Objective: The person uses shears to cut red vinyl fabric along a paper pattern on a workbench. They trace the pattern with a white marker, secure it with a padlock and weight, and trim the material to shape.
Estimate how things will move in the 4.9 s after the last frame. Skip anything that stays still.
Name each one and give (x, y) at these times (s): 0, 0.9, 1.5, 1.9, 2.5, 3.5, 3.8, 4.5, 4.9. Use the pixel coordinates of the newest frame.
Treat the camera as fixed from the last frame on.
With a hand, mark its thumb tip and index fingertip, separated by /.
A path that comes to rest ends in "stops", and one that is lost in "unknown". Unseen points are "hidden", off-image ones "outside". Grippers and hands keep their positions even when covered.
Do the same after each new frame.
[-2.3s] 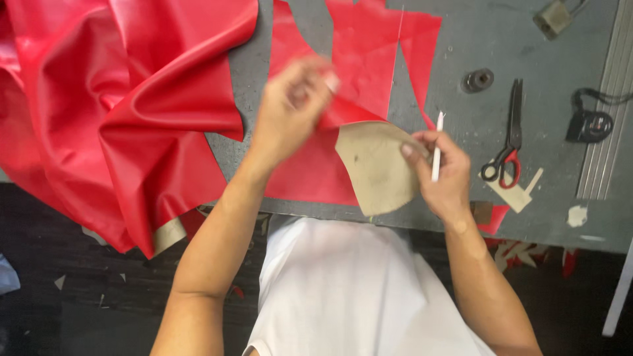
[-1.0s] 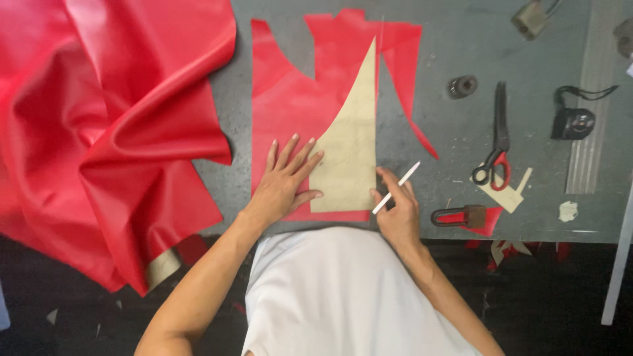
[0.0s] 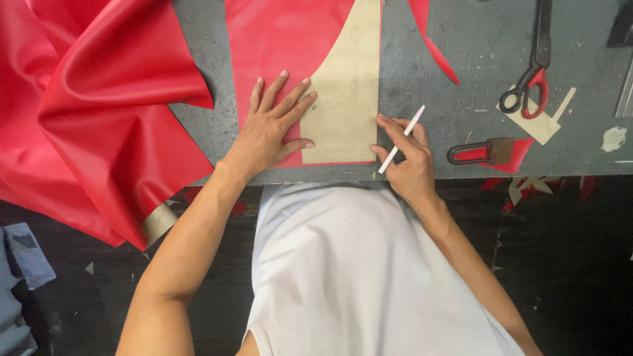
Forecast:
beige-backed pattern piece: (346, 99) (344, 96) (345, 103) (345, 104) (329, 82) stops
white marker: (402, 139) (397, 139) (397, 140) (399, 140) (527, 154) (380, 118) (366, 113) outside outside
long-shackle brown padlock: (485, 152) (485, 152) (485, 152) (485, 152) (480, 146) (359, 140) (350, 134) (333, 125) (333, 125)
right hand: (372, 151)/(379, 119) (369, 154)/(371, 121) (371, 156)/(371, 126) (374, 157)/(375, 127) (481, 148)/(510, 129) (359, 143)/(353, 106) (347, 142)/(335, 107) outside outside

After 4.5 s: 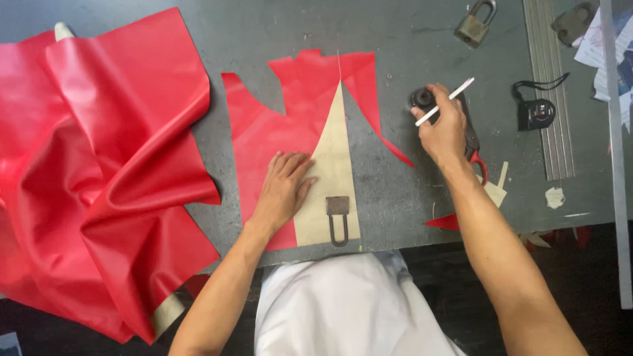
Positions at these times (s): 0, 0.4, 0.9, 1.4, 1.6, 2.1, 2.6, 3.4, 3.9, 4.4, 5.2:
white marker: (445, 102) (437, 102) (422, 100) (354, 103) (363, 100) (417, 103) (423, 115) stops
round metal weight: (423, 99) (421, 105) (402, 102) (337, 108) (341, 113) stops
red and black shears: (473, 143) (473, 143) (473, 143) (473, 143) (473, 143) (473, 143) (462, 164) (456, 158) (470, 167) (343, 286) (331, 292)
left hand: (313, 183)/(311, 163) (328, 126)/(330, 104) (332, 120)/(334, 95) (324, 109)/(332, 82) (323, 108)/(331, 81) (323, 108)/(331, 81) (279, 133)/(281, 113) (271, 192)/(271, 178) (269, 187)/(274, 174) (284, 198)/(293, 182) (291, 222)/(310, 200)
right hand: (415, 114)/(431, 88) (411, 115)/(426, 90) (395, 119)/(409, 93) (333, 128)/(339, 101) (351, 130)/(350, 102) (423, 132)/(412, 126) (460, 187)/(475, 169) (453, 190)/(468, 159) (448, 212)/(463, 177) (337, 326)/(340, 310) (324, 329)/(325, 312)

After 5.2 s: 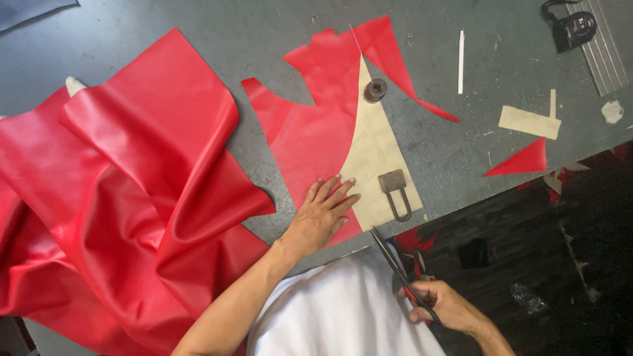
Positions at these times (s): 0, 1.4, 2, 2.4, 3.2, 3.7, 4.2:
red and black shears: (402, 276) (392, 269) stops
left hand: (344, 222)/(357, 195) (339, 235)/(357, 182) stops
right hand: (406, 316)/(401, 297) (390, 312)/(390, 289) (387, 310)/(387, 291) (388, 311)/(388, 293) (387, 310)/(390, 290) (385, 310)/(388, 291) (382, 307)/(386, 291)

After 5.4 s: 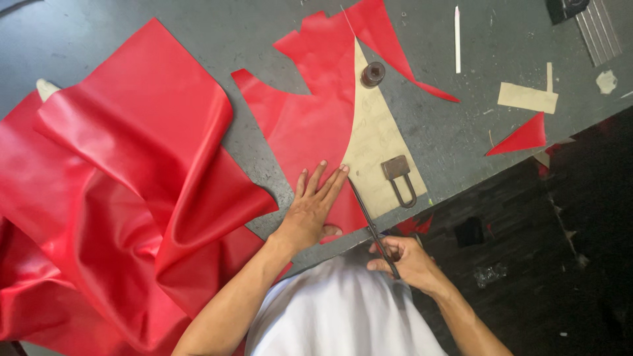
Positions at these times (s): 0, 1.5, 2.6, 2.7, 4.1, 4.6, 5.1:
red and black shears: (374, 231) (367, 230) (328, 225) (328, 222) (347, 181) (349, 167) (351, 153)
irregular red vinyl offcut: (314, 117) (314, 117) (307, 132) (305, 131) (303, 124) (304, 118) (304, 118)
left hand: (340, 237)/(344, 169) (343, 251)/(331, 183) (292, 207)/(294, 199) (292, 207)/(294, 201) (290, 208)/(291, 205) (306, 132)/(306, 124) (328, 66)/(346, 40)
right hand: (369, 268)/(374, 256) (359, 264)/(362, 254) (306, 244)/(307, 249) (307, 243)/(308, 247) (330, 202)/(332, 206) (332, 190)/(334, 192) (333, 181)/(337, 182)

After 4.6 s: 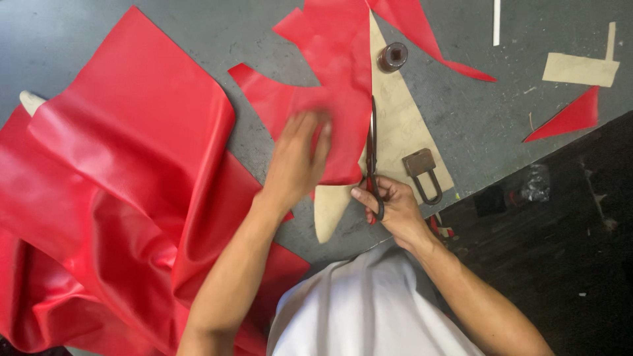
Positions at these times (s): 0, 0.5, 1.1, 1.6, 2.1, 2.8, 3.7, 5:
red and black shears: (372, 166) (372, 152) (372, 143) (373, 138) (377, 139) (373, 135) (372, 89) (373, 86)
left hand: (326, 132)/(325, 124) (344, 61)/(363, 31) (342, 64)/(367, 23) (345, 70)/(365, 27) (353, 70)/(367, 34) (394, 131)/(382, 96) (370, 37)/outside (345, 80)/(341, 14)
right hand: (355, 191)/(357, 194) (356, 182)/(359, 183) (356, 172)/(359, 173) (356, 168)/(360, 168) (359, 174)/(363, 174) (357, 167)/(363, 169) (358, 147)/(365, 151) (353, 119)/(360, 124)

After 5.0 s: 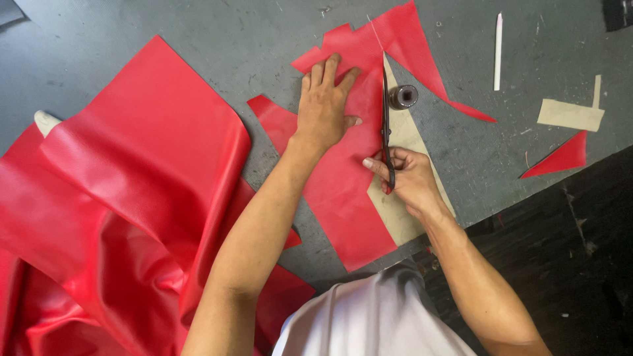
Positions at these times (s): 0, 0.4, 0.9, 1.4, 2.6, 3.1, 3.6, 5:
beige-backed pattern piece: (405, 138) (405, 138) (405, 138) (405, 138) (524, 225) (381, 147) (388, 157) (362, 195)
white marker: (497, 52) (497, 52) (497, 52) (497, 52) (497, 52) (501, 61) (537, 90) (475, 74)
round metal weight: (403, 97) (403, 97) (403, 97) (416, 97) (444, 86) stops
red and black shears: (386, 133) (387, 119) (390, 184) (417, 210) (492, 122) stops
left hand: (359, 125)/(357, 69) (359, 125)/(357, 70) (357, 117)/(354, 65) (416, 110)/(421, 81) (441, 232)/(416, 204) (408, 197)/(389, 186) (412, 206)/(409, 203) (369, 231)/(356, 228)
right hand: (366, 163)/(373, 167) (366, 145)/(376, 153) (381, 217)/(394, 215) (420, 246)/(431, 237) (503, 72)/(492, 53) (516, 50)/(509, 47) (519, 101)/(513, 84) (461, 72)/(454, 77)

